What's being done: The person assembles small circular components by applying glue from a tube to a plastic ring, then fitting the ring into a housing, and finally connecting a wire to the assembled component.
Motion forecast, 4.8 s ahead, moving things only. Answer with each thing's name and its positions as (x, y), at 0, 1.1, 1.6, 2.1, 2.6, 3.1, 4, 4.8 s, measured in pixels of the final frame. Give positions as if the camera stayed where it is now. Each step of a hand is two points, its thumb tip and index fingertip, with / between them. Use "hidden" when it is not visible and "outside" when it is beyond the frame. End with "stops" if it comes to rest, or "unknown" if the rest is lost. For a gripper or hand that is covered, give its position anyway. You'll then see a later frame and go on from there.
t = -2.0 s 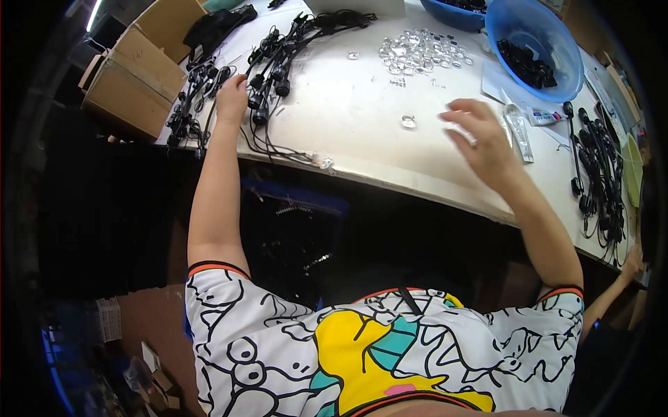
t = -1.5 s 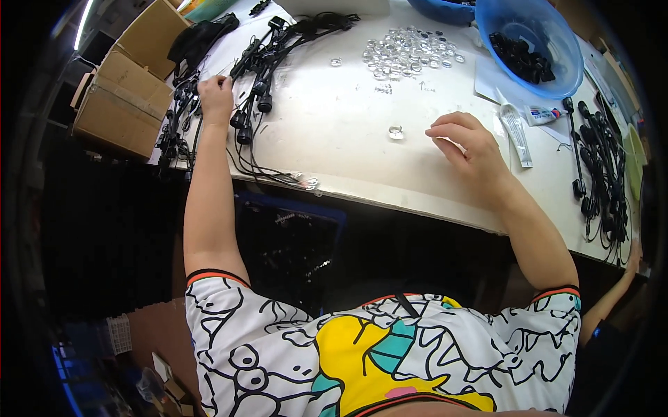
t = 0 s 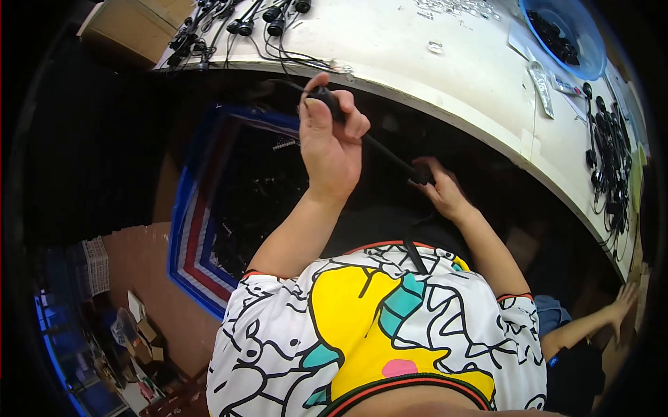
black lamp housing with stem and wired LED: (324, 102) (376, 111) (460, 173) (450, 169) (456, 181) (460, 189) (454, 196) (464, 168)
left hand: (300, 103)/(323, 78) (380, 121)/(390, 93) (428, 185)/(435, 155) (414, 150)/(414, 149) (415, 174)/(415, 170) (419, 174)/(416, 172) (420, 173)/(416, 171) (425, 163)/(429, 165)
right hand: (416, 179)/(417, 164) (447, 150)/(438, 129) (433, 145)/(431, 147) (433, 159)/(432, 160) (430, 169)/(429, 175) (435, 171)/(433, 180) (432, 178)/(426, 185) (441, 163)/(437, 158)

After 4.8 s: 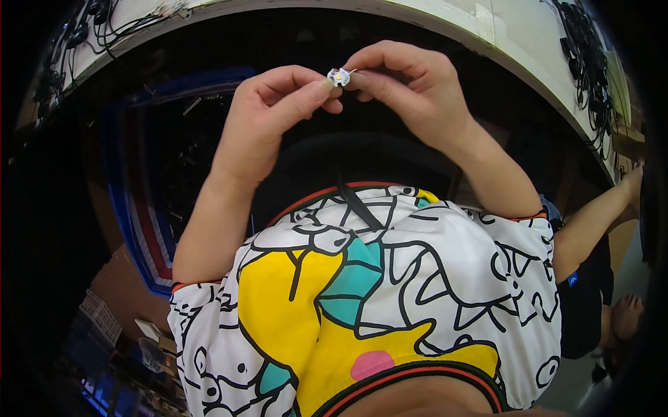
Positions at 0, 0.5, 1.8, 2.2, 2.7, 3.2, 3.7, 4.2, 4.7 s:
black lamp housing with stem and wired LED: (405, 83) (402, 84) outside outside outside outside outside outside outside
white glue tube with nozzle: outside outside outside outside outside outside (447, 0) (443, 9) (448, 24)
left hand: (325, 89)/(336, 87) (322, 80)/(326, 81) (484, 15)/outside outside outside (442, 7)/outside outside outside (463, 3)/outside
right hand: (356, 79)/(347, 72) (361, 87)/(357, 75) (498, 52)/(501, 45) outside unknown

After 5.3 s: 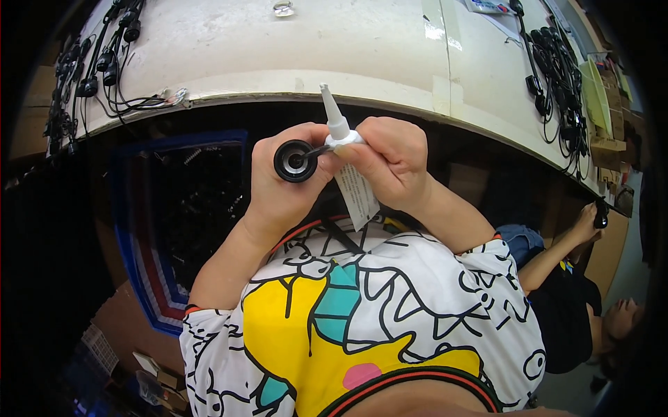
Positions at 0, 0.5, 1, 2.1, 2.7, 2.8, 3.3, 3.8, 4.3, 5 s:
black lamp housing with stem and wired LED: (295, 161) (316, 148) (333, 148) (284, 131) (297, 167) (294, 170) (302, 134) (309, 122) (300, 139) (300, 138)
white glue tube with nozzle: (350, 172) (364, 102) (372, 110) (351, 139) (358, 169) (355, 170) (360, 152) (471, 131) (430, 155) (394, 168)
left hand: (348, 156)/(340, 141) (362, 151)/(354, 145) (376, 155)/(366, 152) (341, 127)/(333, 109) (350, 154)/(344, 133) (346, 155)/(340, 137) (354, 140)/(348, 121) (320, 130)/(327, 114) (335, 140)/(331, 134) (330, 144)/(336, 125)
right hand: (343, 150)/(359, 156) (380, 96)/(377, 89) (369, 101)/(361, 97) (344, 120)/(359, 114) (352, 144)/(366, 145) (349, 147)/(366, 147) (356, 126)/(366, 134) (443, 82)/(458, 130) (386, 116)/(411, 159) (355, 133)/(341, 160)

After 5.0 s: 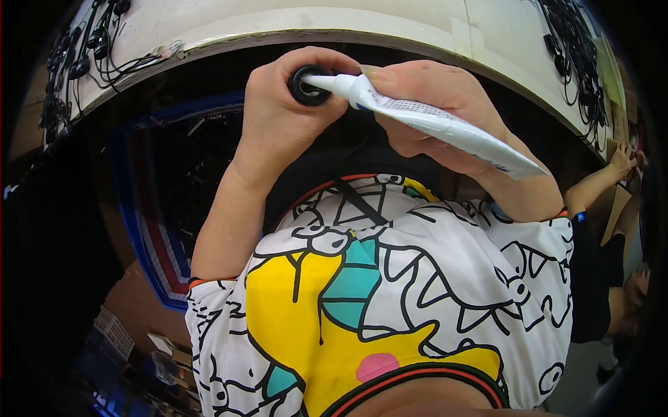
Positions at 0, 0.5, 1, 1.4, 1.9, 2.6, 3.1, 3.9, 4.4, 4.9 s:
black lamp housing with stem and wired LED: (309, 85) (310, 52) (368, 16) outside (279, 32) (204, 33) (154, 62) (251, 24) (305, 15) outside
white glue tube with nozzle: (428, 121) (472, 90) outside outside stops
clear round lens: outside outside outside outside outside outside outside outside (317, 15) (293, 18)
left hand: (346, 92)/(353, 70) (354, 75)/(348, 42) (401, 50)/(392, 0) (344, 10)/outside (285, 44)/outside (222, 51)/(230, 1) (131, 87)/(192, 24) (246, 42)/(279, 19) (312, 43)/(320, 18) (316, 2)/outside
right hand: (379, 73)/(360, 108) (441, 25)/(435, 72) outside (360, 115)/(342, 77) (327, 105)/(316, 113) outside unknown

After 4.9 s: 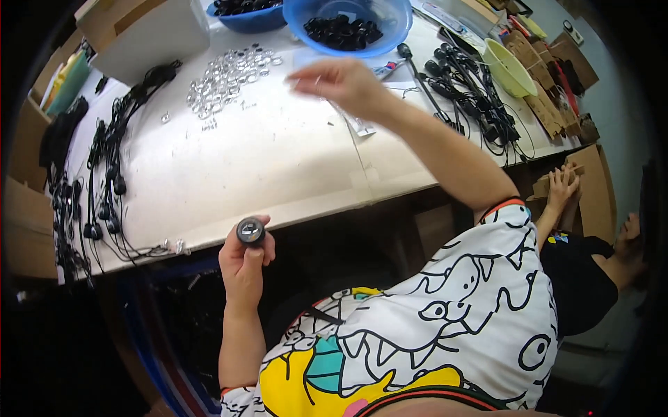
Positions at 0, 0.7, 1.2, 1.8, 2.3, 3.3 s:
black lamp housing with stem and wired LED: (250, 231) (243, 232) (246, 275) (288, 290) (306, 282) (303, 283)
clear round lens: (249, 229) (243, 233) (251, 261) hidden hidden hidden
black plastic ring cap: hidden (322, 49) (285, 198) (294, 281) (312, 272) (310, 277)
left hand: (258, 242)/(265, 220) (245, 248)/(259, 220) (250, 290)/(255, 262) (292, 294)/(297, 280) (313, 292)/(310, 273) (304, 291)/(305, 273)
right hand: (300, 89)/(290, 81) (322, 47)/(322, 55) (267, 186)/(282, 166) (304, 297)/(286, 282) (323, 295)/(305, 268) (320, 297)/(311, 273)

